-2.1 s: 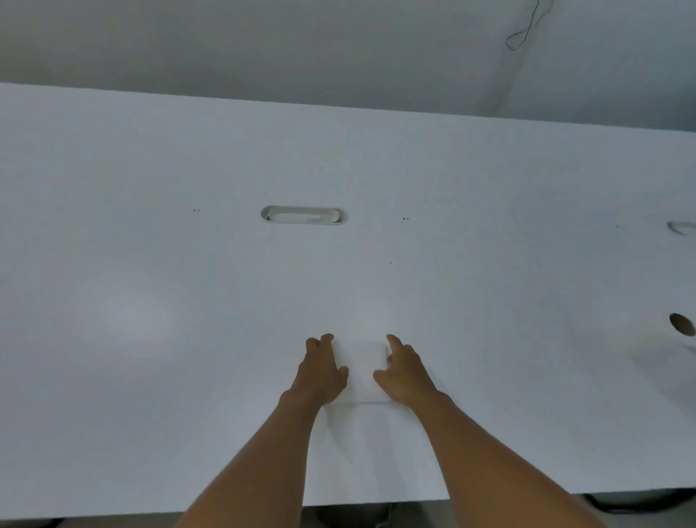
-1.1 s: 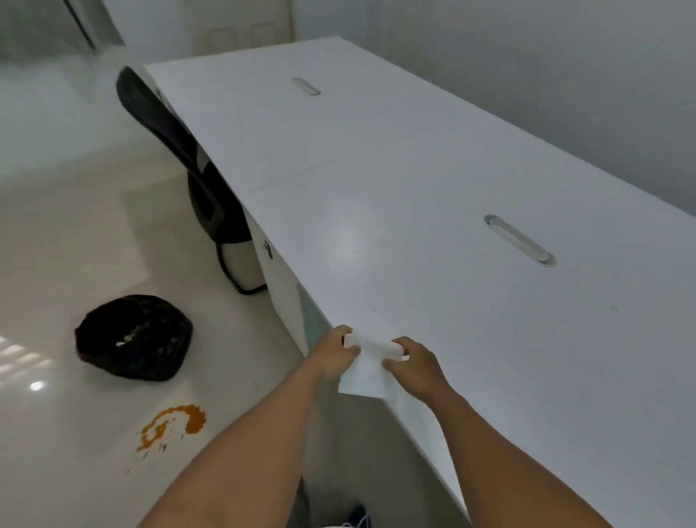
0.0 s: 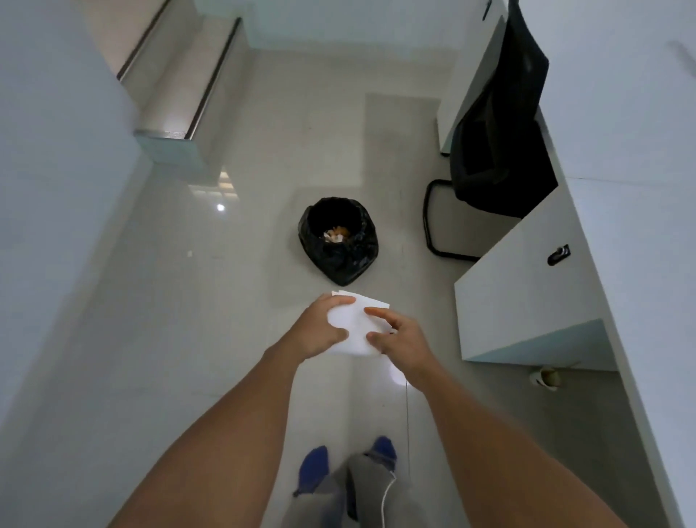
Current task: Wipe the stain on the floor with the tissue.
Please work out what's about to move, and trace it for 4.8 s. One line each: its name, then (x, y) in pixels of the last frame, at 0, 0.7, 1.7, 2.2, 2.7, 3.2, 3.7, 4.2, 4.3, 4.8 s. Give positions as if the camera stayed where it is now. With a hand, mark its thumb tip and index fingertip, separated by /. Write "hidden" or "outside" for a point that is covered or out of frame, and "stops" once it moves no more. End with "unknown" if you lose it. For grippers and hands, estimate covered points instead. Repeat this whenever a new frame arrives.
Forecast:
white paper tissue: (358, 322) (351, 320) (345, 323) (344, 324) stops
left hand: (343, 333)/(355, 301) (346, 326)/(344, 307) (332, 336)/(323, 315) (310, 355)/(288, 332) stops
right hand: (370, 339)/(365, 312) (358, 326)/(355, 314) (340, 329)/(346, 314) (334, 334)/(343, 316) (331, 339)/(341, 320) (337, 334)/(346, 318) (332, 336)/(341, 319) (338, 332)/(347, 317) stops

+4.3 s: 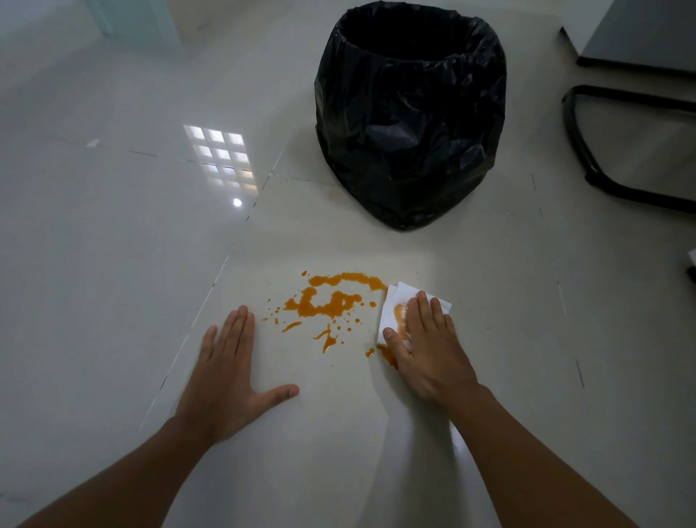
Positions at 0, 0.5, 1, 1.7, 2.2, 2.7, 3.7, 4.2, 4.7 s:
white paper tissue: (407, 315) (405, 323) (385, 343) (381, 367) (359, 369) (304, 362) (235, 294) (238, 289) (308, 265)
left hand: (295, 387)/(249, 317) (294, 387)/(248, 317) (291, 387)/(249, 320) (286, 388)/(249, 319) (272, 396)/(229, 314) (258, 394)/(218, 313) (257, 387)/(213, 313) stops
right hand: (391, 328)/(415, 295) (400, 339)/(413, 308) (392, 368)/(384, 355) (378, 356)/(381, 331) (359, 370)/(363, 330) (324, 387)/(304, 370) (261, 311)/(238, 292) (270, 319)/(240, 293) (314, 282)/(298, 263)

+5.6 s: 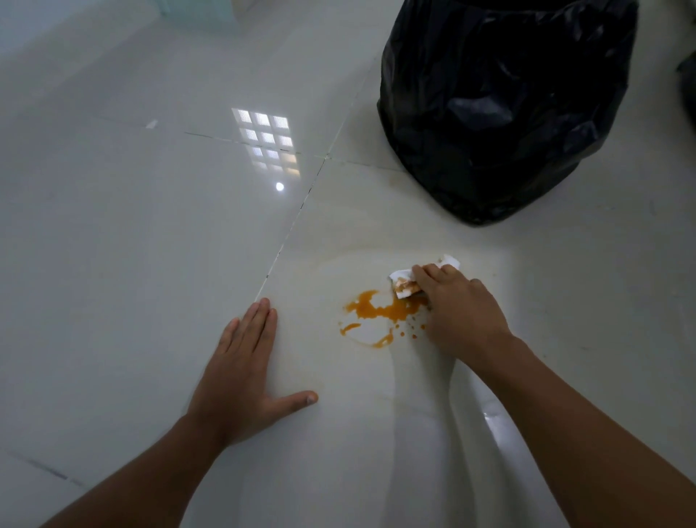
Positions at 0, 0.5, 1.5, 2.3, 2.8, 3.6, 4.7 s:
white paper tissue: (413, 280) (412, 288) (357, 289) (393, 344) (415, 341) (470, 320) (501, 291)
left hand: (314, 392)/(272, 313) (314, 389)/(274, 312) (313, 386)/(273, 312) (312, 385)/(271, 312) (311, 385)/(272, 311) stops
right hand: (433, 305)/(415, 264) (433, 343)/(434, 297) (363, 327)/(355, 278) (384, 393)/(368, 367) (414, 350)/(409, 324) (457, 332)/(466, 315) (510, 291)/(500, 288)

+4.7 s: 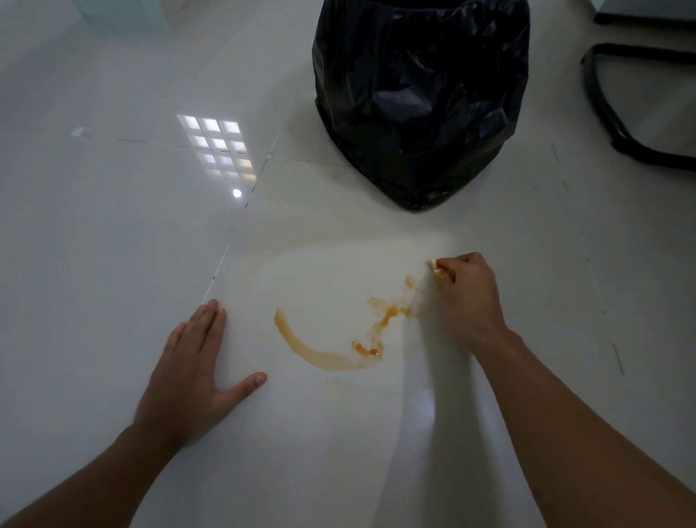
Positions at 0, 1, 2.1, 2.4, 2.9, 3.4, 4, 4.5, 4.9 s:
white paper tissue: (437, 269) (365, 331) (347, 358) (298, 334) (303, 339) (281, 324) (305, 317) (301, 325) (312, 325)
left hand: (261, 374)/(221, 312) (260, 372)/(221, 313) (272, 414)/(226, 323) (272, 414)/(226, 322) (273, 409)/(226, 320) (270, 404)/(221, 314) (270, 401)/(224, 317) stops
right hand: (445, 269)/(437, 266) (375, 337)/(362, 333) (343, 355)/(339, 354) (297, 338)/(300, 346) (306, 340)/(311, 351) (292, 332)/(275, 317) (317, 318)/(309, 299) (299, 324)/(310, 329) (323, 339)/(308, 311)

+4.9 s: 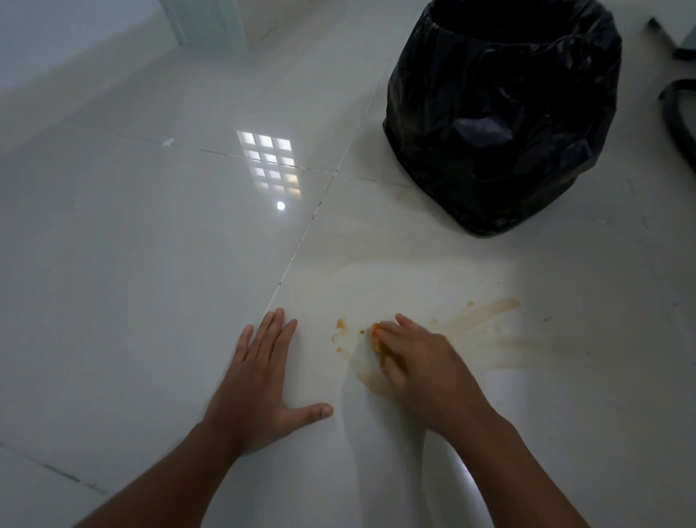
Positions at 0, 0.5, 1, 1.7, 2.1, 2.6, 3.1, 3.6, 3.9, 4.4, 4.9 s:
white paper tissue: (377, 340) (370, 336) (373, 331) (390, 279) (377, 252) (365, 265) (331, 283) (355, 290) (351, 303) (338, 317) (339, 326)
left hand: (331, 407)/(292, 320) (331, 406)/(289, 321) (330, 403)/(290, 323) (329, 404)/(290, 322) (331, 403)/(288, 320) (333, 404)/(285, 318) (333, 405)/(286, 317) (333, 404)/(287, 318) (332, 405)/(287, 317) (336, 422)/(286, 319) (341, 421)/(289, 318)
right hand: (389, 355)/(374, 326) (389, 359)/(374, 328) (381, 337)/(381, 331) (396, 280)/(394, 287) (388, 260)/(373, 250) (372, 276)/(363, 268) (333, 298)/(339, 293) (369, 308)/(352, 286) (352, 313)/(351, 311) (343, 327)/(330, 317) (362, 337)/(337, 316)

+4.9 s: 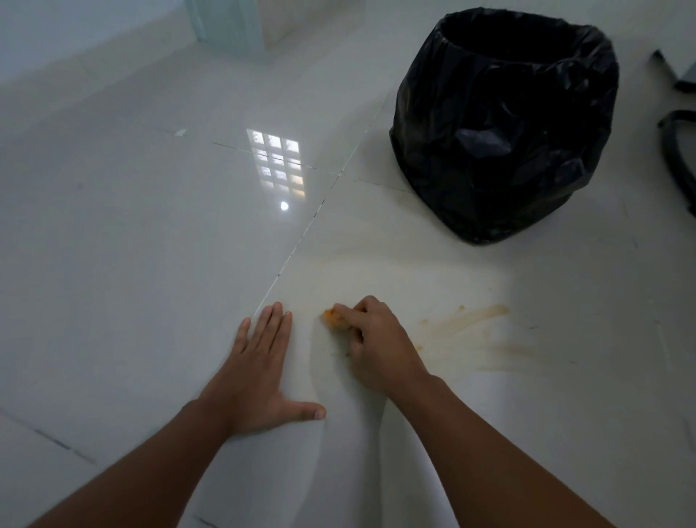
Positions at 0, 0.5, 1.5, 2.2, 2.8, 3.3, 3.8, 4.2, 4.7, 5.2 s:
white paper tissue: (333, 318) (338, 345) (358, 348) (350, 362) (434, 362) (433, 365) (535, 366) (436, 360) (574, 357) (463, 319)
left hand: (327, 408)/(285, 308) (332, 408)/(287, 311) (340, 426)/(292, 319) (341, 450)/(296, 334) (341, 444)/(296, 334) (350, 447)/(308, 339) (349, 445)/(310, 339) (348, 444)/(309, 345) stops
right hand: (354, 330)/(332, 309) (354, 345)/(335, 334) (362, 361)/(348, 346) (347, 376)/(343, 366) (436, 372)/(430, 358) (437, 381)/(431, 366) (541, 374)/(539, 366) (439, 370)/(432, 358) (583, 360)/(582, 356) (466, 324)/(459, 321)

